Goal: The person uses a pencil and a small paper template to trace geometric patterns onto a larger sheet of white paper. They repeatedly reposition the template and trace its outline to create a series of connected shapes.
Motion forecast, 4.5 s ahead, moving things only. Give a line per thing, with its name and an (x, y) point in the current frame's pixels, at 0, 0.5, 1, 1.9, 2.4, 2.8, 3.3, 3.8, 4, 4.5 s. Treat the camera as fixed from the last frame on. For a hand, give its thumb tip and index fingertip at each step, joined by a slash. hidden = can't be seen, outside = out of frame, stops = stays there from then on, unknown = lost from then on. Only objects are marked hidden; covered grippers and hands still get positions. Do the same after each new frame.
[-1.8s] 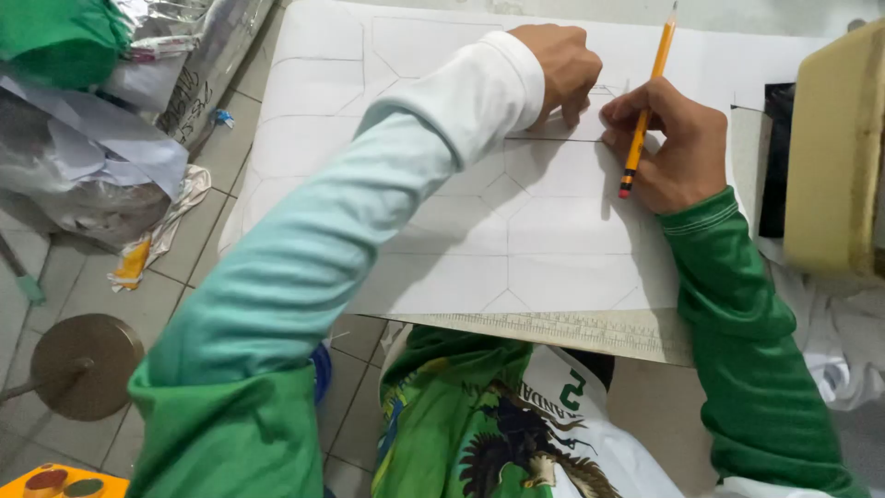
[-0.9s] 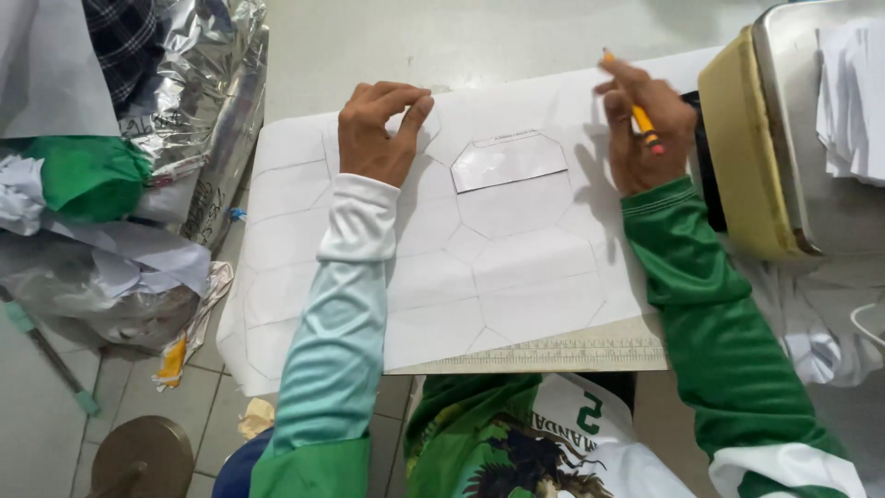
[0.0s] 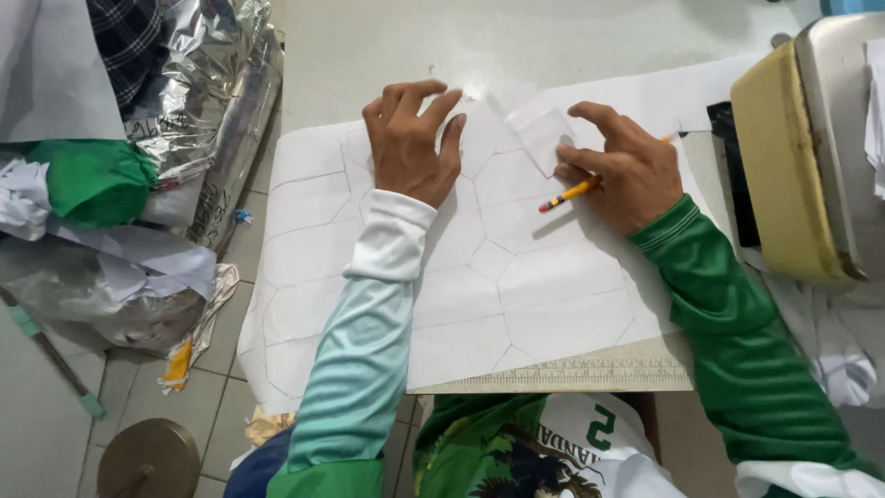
yellow pencil: (597, 180) (574, 203) (595, 174) (625, 149) (608, 158) (600, 196) (611, 185) (606, 198) stops
small paper template: (539, 127) (550, 141) (528, 139) (531, 122) (532, 119) (532, 154) (531, 192) (523, 185) stops
large white patterned paper sheet: (467, 249) (467, 249) (467, 249) (467, 249) (467, 249) (481, 260) (487, 295) stops
left hand: (456, 117)/(458, 98) (476, 151)/(476, 145) (479, 144)/(482, 130) (480, 139)/(478, 124) (486, 137)/(479, 129) (482, 168)/(480, 153) (481, 203)/(484, 183) (482, 194)/(484, 177) stops
right hand: (556, 158)/(563, 158) (556, 199)/(526, 182) (596, 170)/(549, 150) (629, 146)/(598, 129) (602, 150)/(570, 130) (590, 194)/(569, 167) (583, 185)/(574, 171) (567, 199)/(562, 170) stops

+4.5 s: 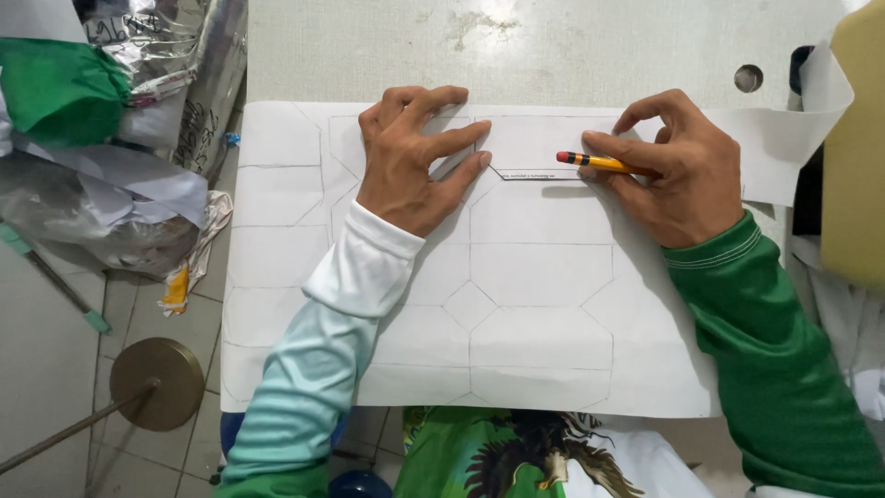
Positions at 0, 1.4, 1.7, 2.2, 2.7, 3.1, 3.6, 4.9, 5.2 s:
yellow pencil: (636, 169) (632, 167) (634, 168) (638, 169) (645, 169) (640, 168) (848, 104) (747, 150) (727, 155)
small paper template: (536, 147) (537, 145) (537, 145) (541, 148) (568, 146) (574, 142) (581, 137) stops
left hand: (489, 156)/(488, 138) (502, 171)/(485, 136) (502, 171)/(485, 138) (505, 170)/(487, 139) (512, 161)/(553, 159) (555, 167)/(572, 156) (577, 159)/(593, 159) (580, 168)/(597, 157) (582, 166)/(596, 156)
right hand: (583, 163)/(590, 134) (583, 162)/(588, 134) (584, 160)/(588, 132) (583, 164)/(587, 139) (584, 166)/(584, 147) (591, 169)/(580, 140) (874, 68)/(763, 103) (714, 110)/(703, 125) (693, 115)/(694, 138)

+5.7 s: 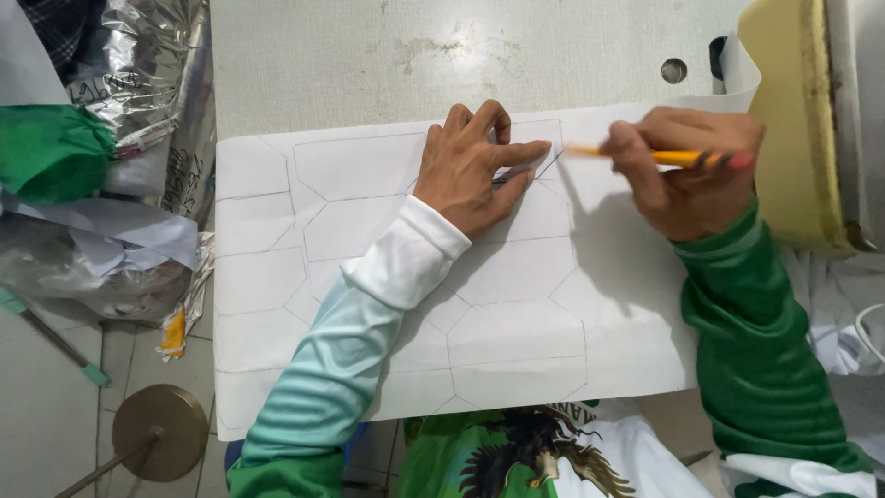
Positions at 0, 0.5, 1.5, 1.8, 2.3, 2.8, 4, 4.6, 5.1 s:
yellow pencil: (657, 156) (655, 136) (706, 131) (634, 130) (650, 136) (560, 61) (639, 73) (663, 83) (605, 89)
small paper template: (523, 138) (524, 139) (522, 141) (518, 142) (495, 146) (494, 141) (498, 145) stops
left hand: (528, 169)/(547, 154) (528, 169)/(545, 159) (525, 169)/(541, 160) (532, 170)/(541, 145) (567, 205)/(529, 151) (561, 212)/(531, 146) (561, 213)/(532, 149) (562, 213)/(530, 153) (559, 212)/(535, 158)
right hand: (613, 125)/(605, 146) (627, 102)/(621, 130) (674, 92)/(652, 101) (602, 111)/(590, 121) (609, 108)/(598, 130) (526, 64)/(529, 70) (585, 82)/(597, 91) (603, 99)/(624, 97) (575, 111)/(550, 88)

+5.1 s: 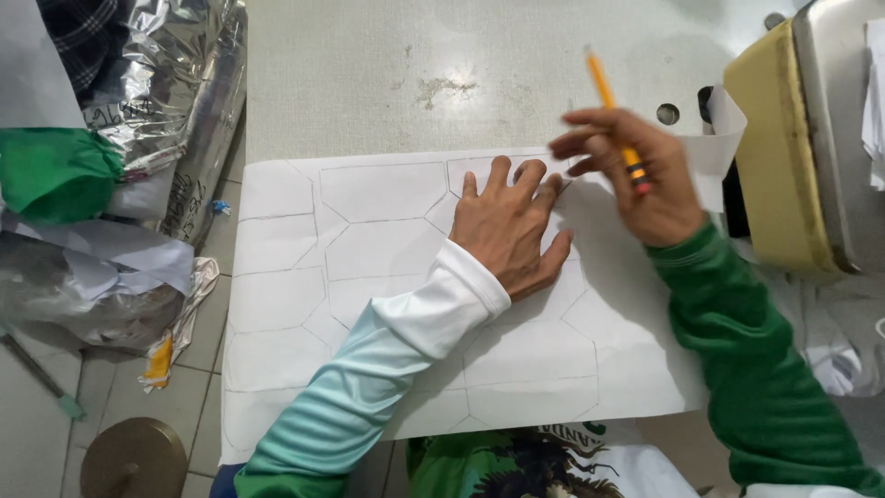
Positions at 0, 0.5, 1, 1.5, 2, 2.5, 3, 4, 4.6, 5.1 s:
yellow pencil: (617, 122) (565, 130) (495, 159) (470, 169) (450, 167) (470, 185) (390, 211) (433, 237) (407, 258) (416, 229)
small paper template: (512, 177) (509, 184) (508, 184) (502, 178) (497, 190) (507, 184) (501, 189) stops
left hand: (571, 234)/(548, 183) (481, 193)/(490, 184) (466, 187)/(508, 151) (464, 173)/(479, 167) (437, 160)/(438, 165) (444, 141)/(411, 171) (410, 196)/(418, 175) (446, 224)/(446, 224) (449, 238)/(444, 240) (449, 225)/(454, 230)
right hand: (591, 140)/(566, 120) (523, 194)/(524, 163) (527, 193)/(515, 170) (523, 195)/(477, 192) (545, 193)/(471, 196) (548, 199)/(496, 201) (537, 196)/(475, 197) (530, 200)/(481, 196) (535, 194)/(474, 196) (534, 195)/(474, 197)

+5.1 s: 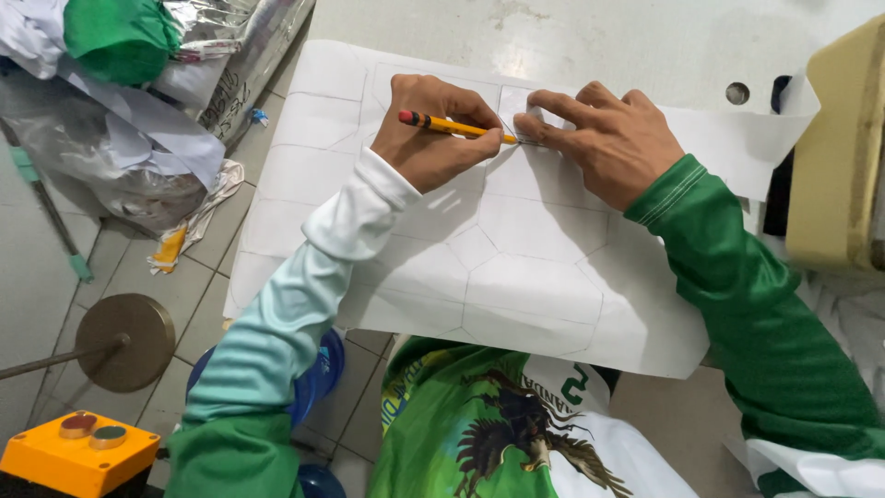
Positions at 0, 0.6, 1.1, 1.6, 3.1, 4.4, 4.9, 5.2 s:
yellow pencil: (460, 129) (458, 116) (360, 33) (402, 106) (566, 213) (499, 181) (491, 178) (514, 190)
small paper template: (550, 120) (548, 120) (546, 121) (645, 144) (651, 232) (585, 278) (634, 250) (619, 232)
large white patterned paper sheet: (484, 210) (484, 210) (484, 210) (484, 210) (484, 210) (487, 135) (481, 131) (488, 148)
left hand: (494, 131)/(497, 140) (494, 125)/(493, 140) (418, 19)/(416, 20) (448, 131)/(428, 66) (572, 225)/(449, 75) (558, 257)/(494, 131) (531, 228)/(485, 130) (549, 229)/(498, 145)
right hand: (581, 138)/(522, 124) (578, 138)/(520, 124) (579, 137)/(517, 124) (643, 155)/(644, 119) (622, 271)/(619, 239) (611, 292)/(630, 268) (636, 287)/(678, 260) (584, 267)/(628, 238)

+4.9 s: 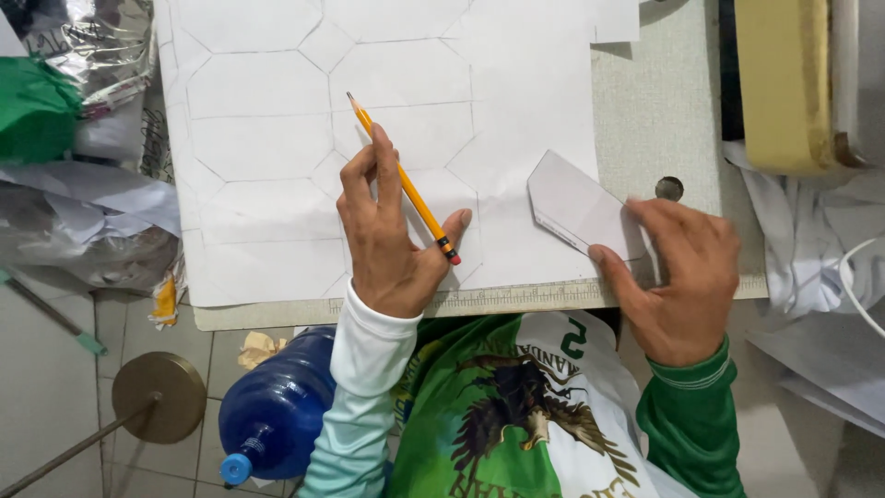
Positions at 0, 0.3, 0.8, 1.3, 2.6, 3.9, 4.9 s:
yellow pencil: (404, 178) (430, 187) (394, 203) (429, 115) (472, 84) (470, 84) (474, 94)
small paper template: (584, 208) (563, 194) (542, 187) (553, 175) (544, 170) stops
large white patterned paper sheet: (380, 127) (391, 146) (395, 166) (399, 183) (391, 182) stops
left hand: (469, 216)/(376, 132) (484, 215)/(392, 146) (464, 244)/(350, 154) (466, 166)/(420, 70) (535, 171)/(482, 34) stops
right hand: (595, 248)/(633, 207) (535, 241)/(575, 196) (543, 231)/(559, 186) (552, 216)/(564, 175) (577, 216)/(556, 202) (572, 246)/(572, 228) (588, 213)/(540, 211)

